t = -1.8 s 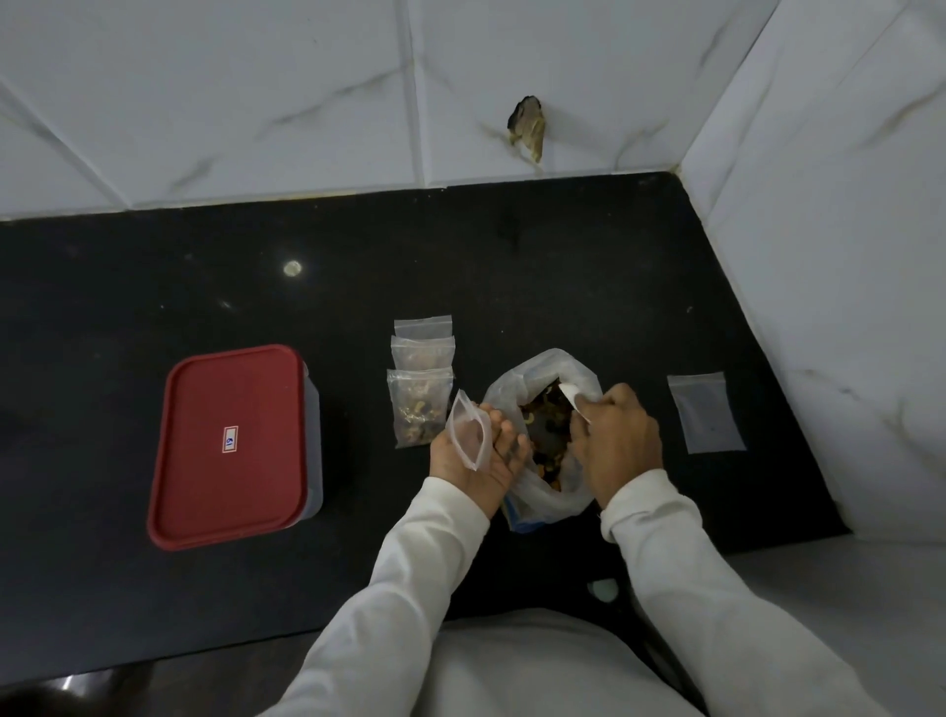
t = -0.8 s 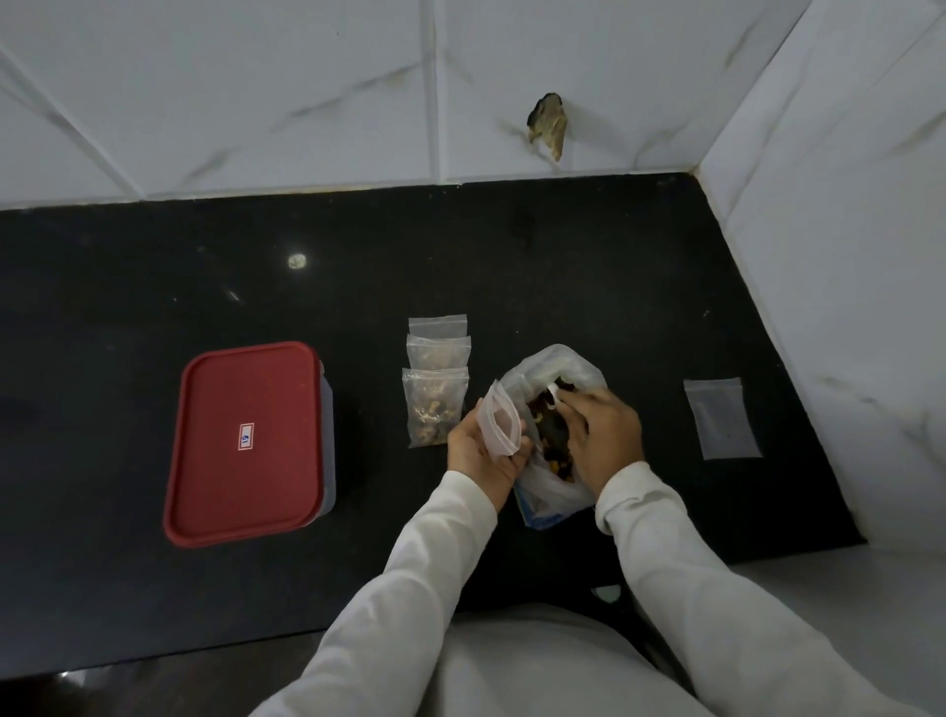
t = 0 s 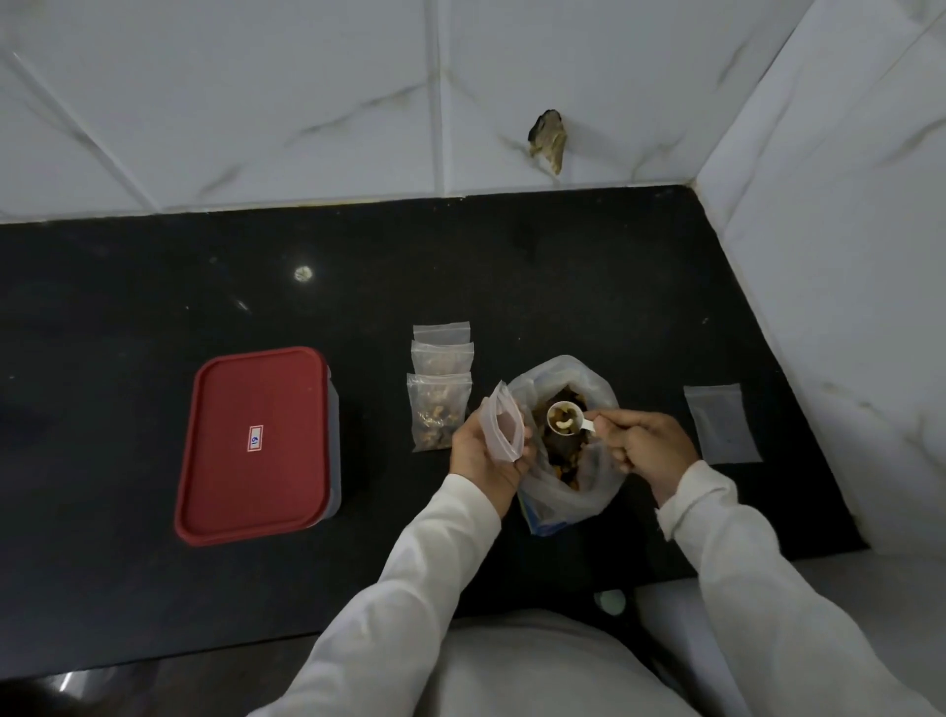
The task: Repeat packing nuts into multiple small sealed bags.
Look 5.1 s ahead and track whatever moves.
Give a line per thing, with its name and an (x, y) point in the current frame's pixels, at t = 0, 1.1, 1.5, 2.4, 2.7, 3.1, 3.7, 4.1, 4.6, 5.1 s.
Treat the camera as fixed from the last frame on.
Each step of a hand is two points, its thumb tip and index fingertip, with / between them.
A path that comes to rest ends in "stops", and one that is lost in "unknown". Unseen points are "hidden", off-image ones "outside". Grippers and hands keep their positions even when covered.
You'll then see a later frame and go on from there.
white plastic measuring scoop: (582, 423) (540, 434) (536, 444) (520, 430) (530, 442) (528, 429) (587, 433) (571, 453) (575, 463) (622, 436)
small clear zip bag: (501, 424) (492, 436) (502, 432) (509, 424) (513, 436) (512, 432) (502, 439) stops
left hand: (493, 404)/(518, 404) (473, 408)/(501, 407) (480, 403)/(511, 407) (478, 392)/(521, 399) (471, 388)/(523, 404) (493, 411)/(526, 420) (489, 422)/(514, 422) (495, 422)/(518, 424) (489, 423)/(514, 423) (488, 414)/(512, 414)
right hand: (597, 427)/(582, 420) (556, 434)/(540, 422) (545, 438)/(533, 424) (539, 453)/(527, 434) (553, 435)/(535, 428) (561, 443)/(541, 429) (605, 451)/(594, 432) (587, 462)/(575, 459) (594, 461)/(577, 460) (645, 443)/(627, 434)

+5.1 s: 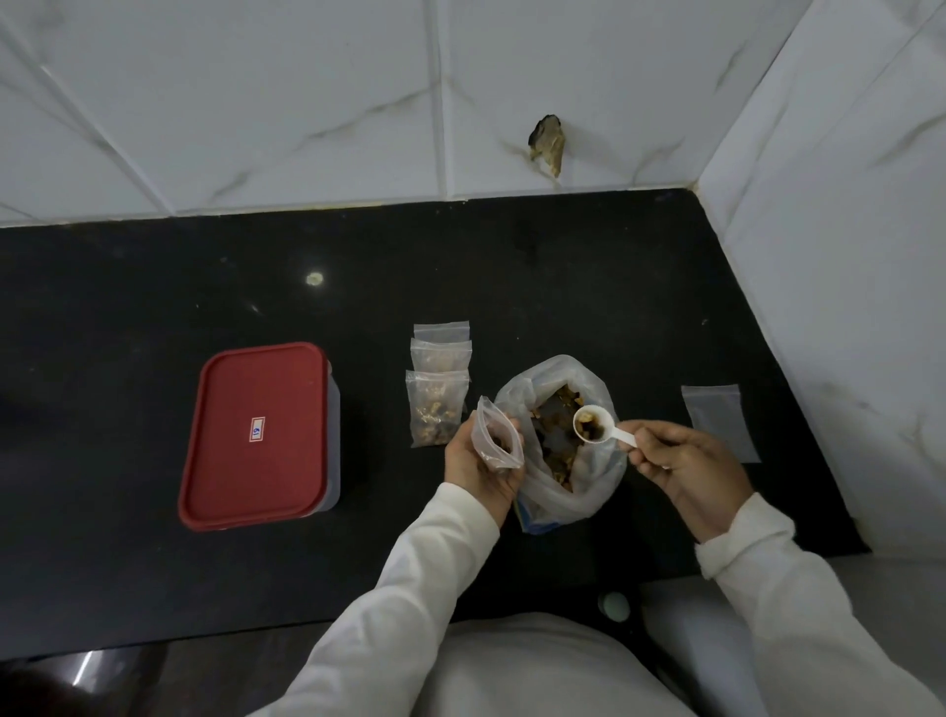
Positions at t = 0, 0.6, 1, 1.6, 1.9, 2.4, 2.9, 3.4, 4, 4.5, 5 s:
white plastic measuring scoop: (615, 432) (550, 434) (548, 440) (530, 438) (532, 428) (573, 453) (565, 478) (576, 470) (551, 440) (523, 444) (491, 445)
small clear zip bag: (497, 438) (506, 437) (512, 434) (513, 438) (508, 441) (491, 459) (503, 464) (492, 461) (493, 447) (491, 442) (481, 438)
left hand: (484, 410)/(508, 410) (488, 410)/(516, 414) (490, 410)/(518, 416) (495, 407)/(530, 417) (492, 409)/(521, 415) (483, 430)/(504, 436) (487, 433)/(511, 440) (480, 429)/(497, 434) (477, 424)/(501, 427) (466, 421)/(494, 423) (463, 415)/(498, 424)
right hand: (637, 439)/(619, 430) (577, 437)/(558, 425) (568, 435)/(550, 427) (546, 482)/(540, 448) (579, 438)/(566, 444) (607, 465)/(578, 447) (571, 479)/(562, 483) (597, 472)/(577, 464) (574, 444)/(554, 429) (539, 453)/(533, 438) (515, 474)/(512, 462)

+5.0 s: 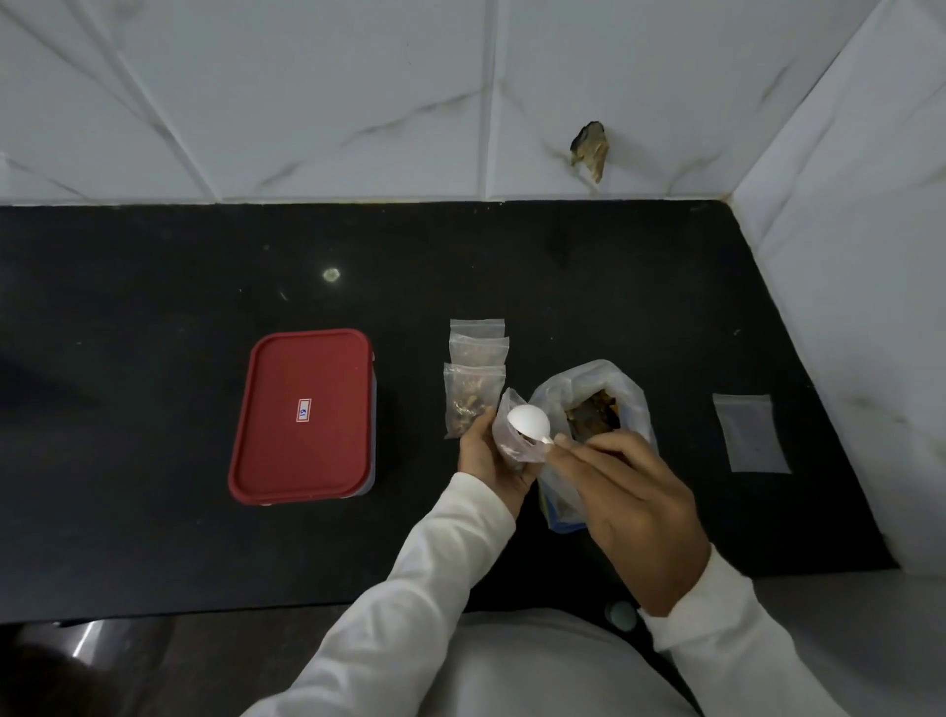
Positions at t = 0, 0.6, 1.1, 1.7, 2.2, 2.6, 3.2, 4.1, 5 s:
white plastic measuring scoop: (542, 435) (631, 438) (606, 452) (611, 453) stops
small clear zip bag: (517, 432) (516, 436) (512, 431) (499, 402) (495, 380) (505, 375) (494, 384) (495, 400) (481, 435)
left hand: (501, 408)/(534, 420) (500, 417)/(523, 420) (496, 410)/(517, 414) (479, 384)/(494, 380) (483, 359)/(486, 364) (490, 358)/(483, 356) (491, 350)/(491, 346) (485, 370)/(495, 373) (460, 419)/(461, 414)
right hand: (564, 464)/(563, 452) (644, 447)/(639, 436) (597, 441)/(607, 422) (528, 396)/(524, 389) (526, 352)/(524, 333) (538, 346)/(534, 337) (520, 341)/(511, 345) (514, 359)/(506, 364) (500, 425)/(504, 423)

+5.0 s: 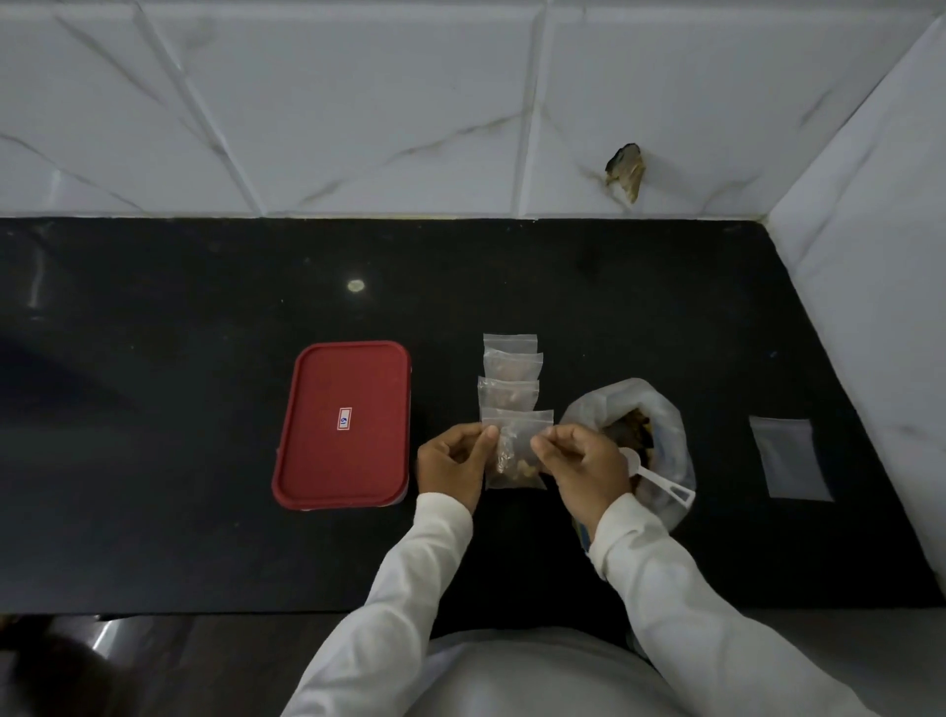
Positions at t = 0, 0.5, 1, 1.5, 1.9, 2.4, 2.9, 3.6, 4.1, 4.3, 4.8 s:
small clear zip bag: (789, 458) (789, 458) (789, 458) (789, 458) (794, 448) (785, 459) (696, 379) (515, 439) (524, 441) (541, 440) (541, 429)
left hand: (494, 433)/(497, 428) (481, 417)/(484, 406) (503, 424)/(495, 392) (780, 449)/(770, 426) (801, 469)/(765, 455) (786, 469)/(766, 448) (708, 354)/(701, 374) (522, 431)/(518, 423) (511, 427)/(513, 401) (535, 441)/(546, 406) (504, 394)/(521, 386)
right hand: (534, 440)/(539, 439) (531, 423)/(530, 424) (568, 415)/(568, 407) (781, 464)/(809, 448) (781, 467)/(821, 453) (797, 462)/(803, 462) (712, 414)/(725, 406) (526, 429)/(521, 418) (538, 428)/(540, 415) (534, 442)/(540, 406) (561, 433)/(546, 401)

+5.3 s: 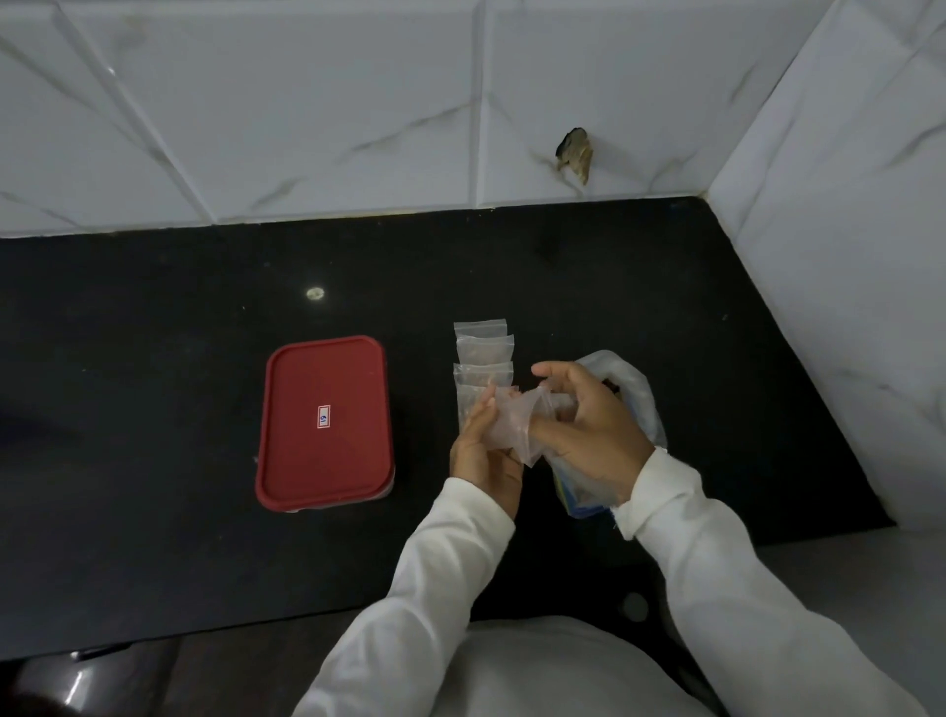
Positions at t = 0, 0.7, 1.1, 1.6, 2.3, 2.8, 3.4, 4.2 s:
white plastic measuring scoop: (636, 437) (636, 437) hidden hidden (625, 431) (619, 436) (625, 419) (620, 429)
small clear zip bag: (519, 420) (509, 395) (514, 399) (523, 408) (524, 433) (539, 443) (560, 433) (551, 435)
left hand: (501, 399)/(506, 391) (468, 369)/(505, 369) (499, 381)/(508, 369) (502, 374)/(550, 400) (522, 400)/(551, 412) (527, 419)/(559, 422) (554, 417)/(581, 425) (543, 419)/(561, 422)
right hand: (518, 418)/(530, 367) (528, 420)/(524, 427) (552, 397)/(547, 332) (527, 398)/(520, 335) (639, 435)/(636, 427) (612, 447)/(609, 434) (628, 427)/(618, 415) (628, 437)/(616, 428)

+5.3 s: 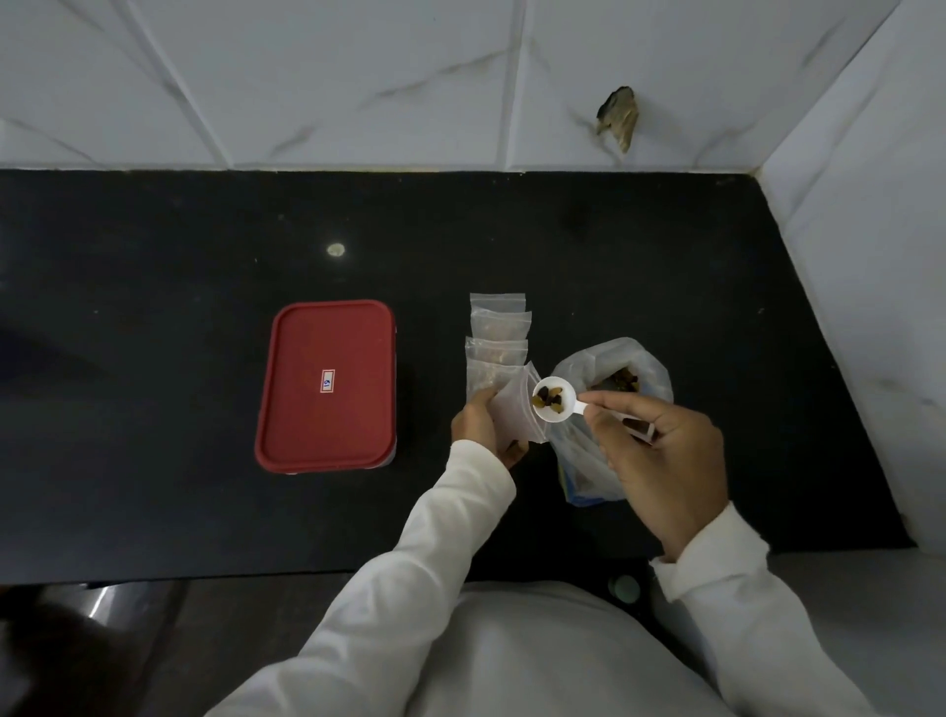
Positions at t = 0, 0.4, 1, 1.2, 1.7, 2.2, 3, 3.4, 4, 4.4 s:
white plastic measuring scoop: (578, 407) (552, 413) (622, 383) (676, 401) (627, 398) (606, 419) (654, 414) (623, 399) (593, 411) (586, 398)
small clear zip bag: (517, 408) (525, 406) (541, 406) (544, 405) (557, 409) (556, 411) (545, 407) (543, 405) (548, 402) (554, 400)
left hand: (502, 389)/(501, 398) (501, 388)/(505, 396) (534, 400)/(542, 398) (537, 397)/(549, 395) (550, 396)/(555, 398) (551, 397)/(562, 397) (538, 387)/(549, 393) (531, 384)/(539, 388) (525, 384)/(528, 382) (532, 385)/(546, 389)
right hand: (590, 408)/(582, 392) (571, 429)/(562, 411) (636, 400)/(635, 384) (684, 410)/(682, 394) (631, 417)/(629, 399) (612, 420)/(601, 414) (666, 426)/(654, 411) (638, 407)/(628, 391) (604, 417)/(597, 402) (605, 436)/(595, 403)

